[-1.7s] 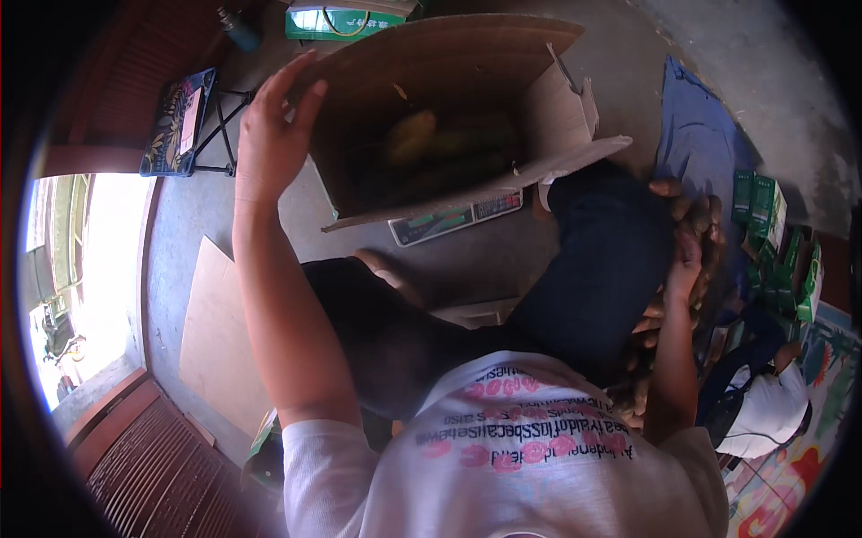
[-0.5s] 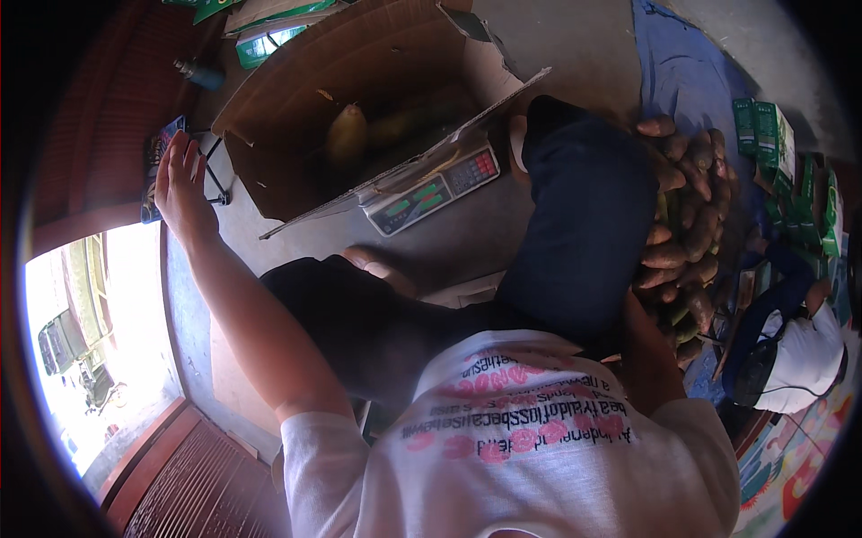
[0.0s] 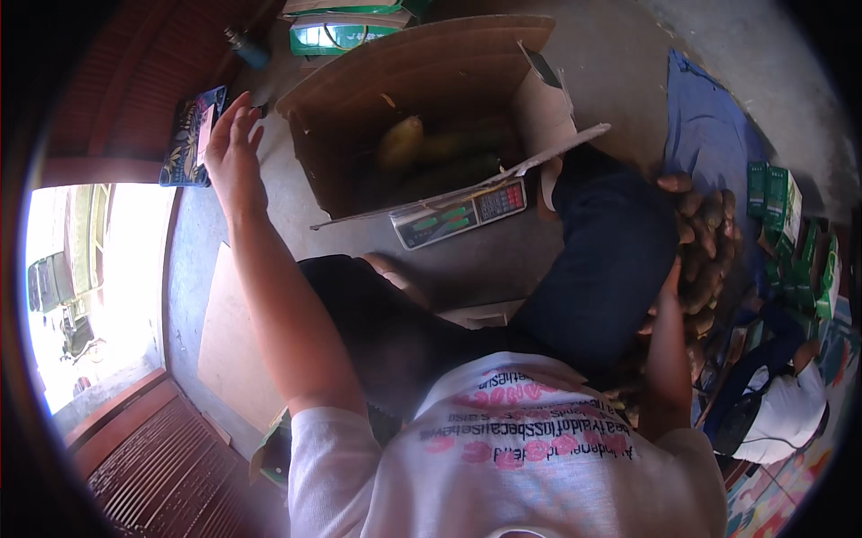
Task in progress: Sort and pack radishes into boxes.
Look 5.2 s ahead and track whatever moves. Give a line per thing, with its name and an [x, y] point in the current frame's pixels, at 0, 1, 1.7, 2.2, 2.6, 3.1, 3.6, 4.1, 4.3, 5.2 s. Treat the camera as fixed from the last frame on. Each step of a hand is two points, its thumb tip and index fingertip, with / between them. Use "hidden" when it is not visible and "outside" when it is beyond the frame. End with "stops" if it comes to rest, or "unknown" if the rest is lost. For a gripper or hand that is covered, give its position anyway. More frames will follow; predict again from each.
green cardboard box with torn flap: [424, 124] [420, 139] [419, 140] [419, 140] [419, 140] [419, 140] [419, 140] [423, 143] [417, 131] [424, 134]
green radish: hidden [393, 154] [419, 167] stops
left hand: [243, 106]/[248, 92] [283, 107]/[284, 101] [286, 90]/[280, 82] [294, 85]/[277, 70] [295, 76]/[276, 60] [288, 78]/[271, 65] [278, 87]/[262, 71] [279, 107]/[262, 89] [297, 114]/[277, 93] [299, 101]/[298, 107]
right hand: [662, 240]/[664, 228] [430, 152]/[412, 149] [506, 177]/[484, 130] [525, 192]/[502, 140] [514, 182]/[497, 134] [510, 161]/[515, 126] [537, 142]/[540, 128] [579, 138]/[572, 126] [568, 155]/[568, 137] [510, 160]/[489, 156]

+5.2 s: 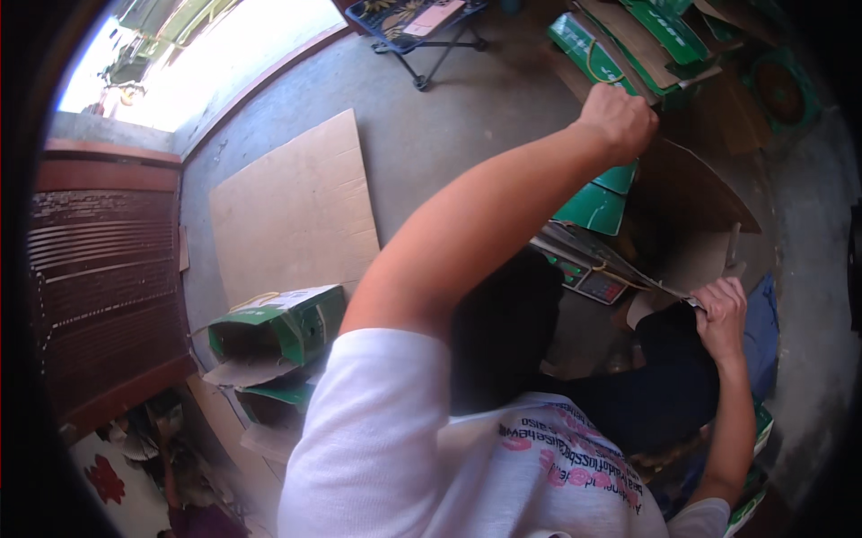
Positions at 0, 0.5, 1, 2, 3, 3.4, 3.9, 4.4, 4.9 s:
green cardboard box with torn flap: [646, 222] [477, 127] [264, 234] [262, 248] stops
green and white radish gift box: hidden hidden hidden outside outside outside outside [650, 202] [660, 186]
left hand: [635, 127]/[625, 126] [350, 106]/[342, 102] [180, 223]/[175, 226] [365, 11]/outside [623, 123]/[616, 98] [621, 115]/[614, 93] [570, 78]/[544, 41] [551, 123]/[542, 100] [585, 202]/[614, 196]
right hand: [700, 303]/[697, 293] [576, 188]/[574, 195] [304, 272]/[306, 273] [664, 113]/[657, 98] outside unknown

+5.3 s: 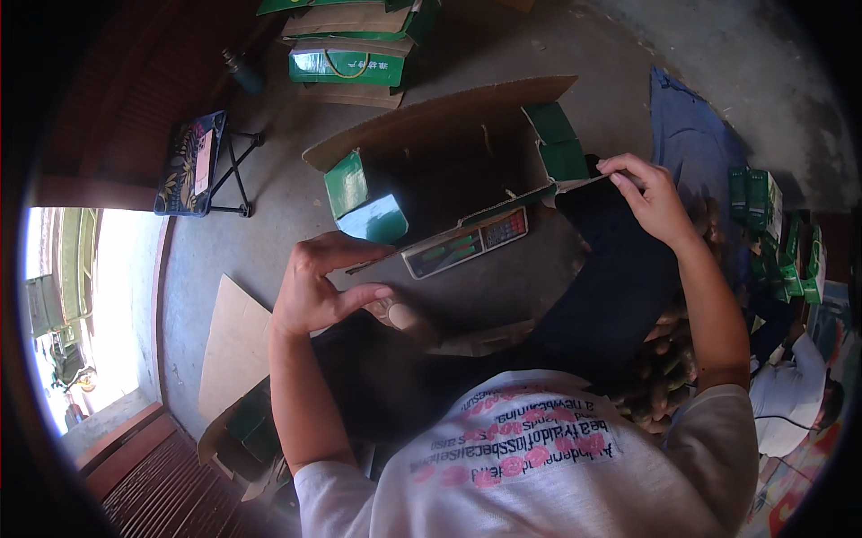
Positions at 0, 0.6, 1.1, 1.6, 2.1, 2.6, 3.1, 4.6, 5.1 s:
green and white radish gift box: [451, 168] [464, 166] [464, 166] [464, 166] [464, 166] [464, 166] [464, 166] [464, 166] [466, 176]
green radish with pale root tip: hidden hidden hidden [673, 360] [673, 360] [673, 360] [666, 364] [720, 99] [554, 146]
left hand: [382, 282]/[381, 250] [295, 143]/[283, 122] [253, 187]/[243, 177] [233, 257]/[217, 239] [311, 214]/[294, 200] [340, 193]/[328, 181] [277, 224]/[267, 213] [379, 133]/[352, 81] [394, 187]/[385, 182]
right hand: [616, 175]/[606, 167] [687, 250]/[691, 236] [620, 339]/[616, 334] [605, 319]/[601, 315] [631, 356]/[629, 352] [667, 364]/[667, 359] [659, 365]/[672, 377] [733, 173]/[715, 148] [618, 162]/[612, 119]

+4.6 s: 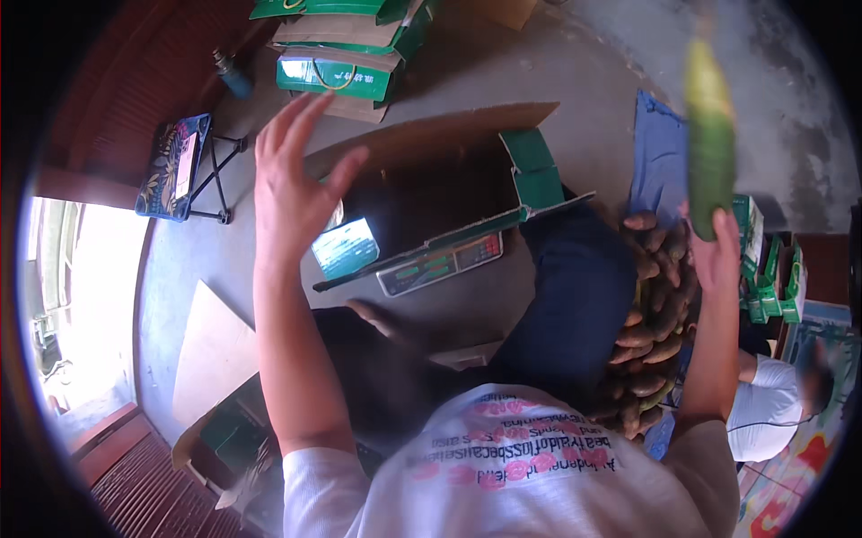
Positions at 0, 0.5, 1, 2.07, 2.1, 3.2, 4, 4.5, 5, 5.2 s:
green radish with pale root tip: [710, 134] [537, 178] [444, 212] hidden hidden hidden hidden hidden hidden hidden
thick green radish: [652, 298] [652, 298] [652, 298] [652, 298] [652, 298] [652, 298] [652, 298] [642, 296] [631, 297] [634, 299]
left hand: [360, 154]/[337, 98] [372, 208]/[363, 202] [339, 216]/[353, 190] [324, 208]/[367, 162] [324, 211]/[366, 165] [325, 189]/[355, 156] [334, 193]/[354, 156] [330, 198]/[346, 161] [313, 201]/[342, 160] [320, 198]/[351, 158]
right hand: [716, 210]/[700, 182] [601, 199]/[598, 154] [450, 220]/[453, 189] [670, 266]/[667, 256] [653, 291]/[651, 282] [640, 361]/[641, 357] [642, 317]/[647, 312] [627, 316]/[642, 311] stops

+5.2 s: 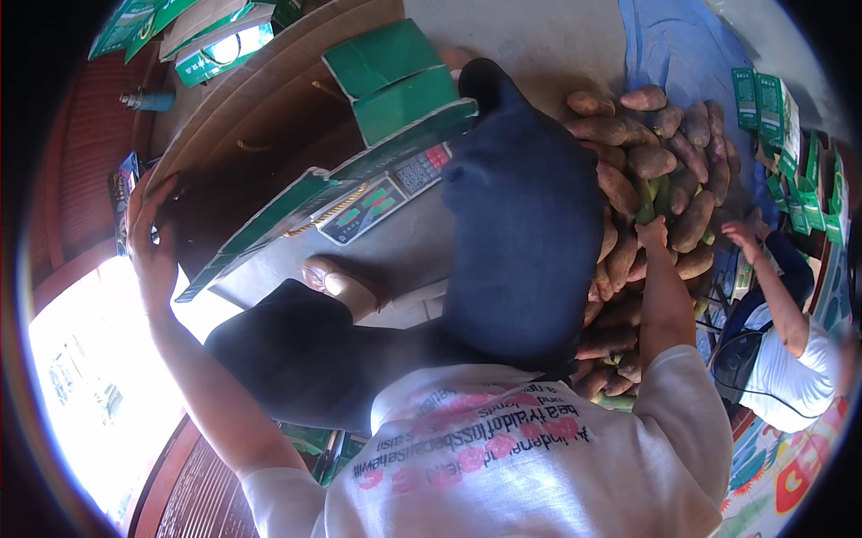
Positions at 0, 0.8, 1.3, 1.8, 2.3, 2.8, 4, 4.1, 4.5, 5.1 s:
green and white radish gift box: [303, 141] [311, 163] [293, 176] [301, 163] [302, 157] [296, 150] [276, 155] [303, 147] [283, 154] [220, 174]
thick green radish: [645, 202] [754, 26] [64, 338] [137, 241] hidden hidden hidden hidden hidden hidden
long light green radish: [662, 187] [662, 187] [662, 187] [662, 187] [662, 187] [662, 187] [642, 188] [668, 193] [646, 202] [746, 121]
left hand: [162, 230]/[170, 178] [173, 266]/[159, 200] [173, 276]/[152, 208] [170, 267]/[152, 197] [167, 262]/[150, 198] [125, 237]/[116, 211] [182, 313]/[180, 301] [191, 300]/[188, 289] [172, 304]/[172, 292] [138, 233]/[141, 220]

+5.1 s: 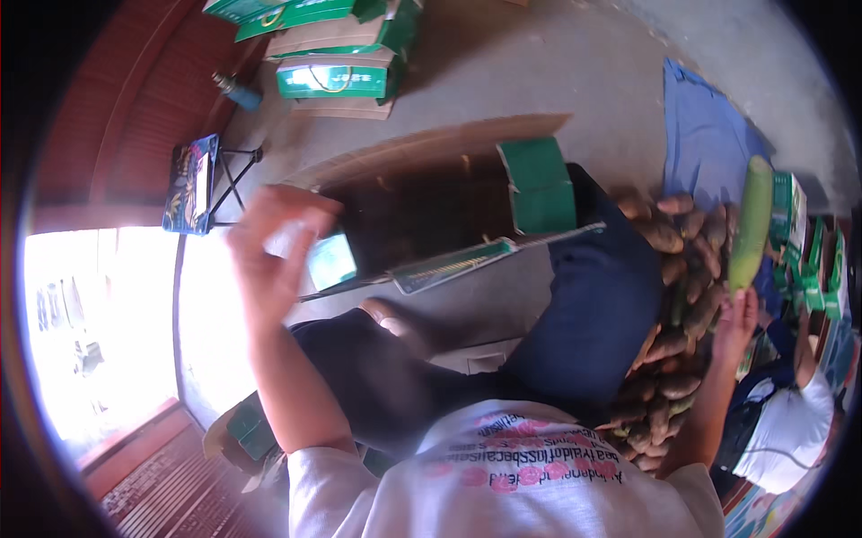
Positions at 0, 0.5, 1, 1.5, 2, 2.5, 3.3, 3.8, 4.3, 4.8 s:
green and white radish gift box: [438, 208] [405, 222] [420, 231] [439, 207] [439, 207] [439, 207] [439, 207] [439, 207] [439, 207] [425, 227]
long light green radish: [750, 226] [412, 200] [416, 220] [421, 238] hidden hidden hidden hidden hidden hidden
brown sweet potato: [671, 344] [671, 344] [671, 344] [671, 344] [671, 344] [671, 344] [674, 342] [690, 324] [742, 147] [400, 239]
left hand: [319, 222]/[317, 210] [362, 320]/[377, 304] [359, 318]/[375, 303] [331, 279]/[333, 249] [187, 246]/[181, 222] [205, 265]/[204, 242] [220, 260]/[215, 243] [199, 230]/[200, 208] [353, 236]/[354, 213] [343, 330]/[349, 300]
right hand: [741, 292]/[739, 278] [497, 196]/[458, 162] [376, 226]/[358, 227] [713, 180]/[709, 143] [694, 328]/[695, 313] [639, 365]/[647, 359] [632, 340]/[661, 330] [675, 321]/[695, 321] [724, 211]/[753, 111] [457, 249]/[403, 204]

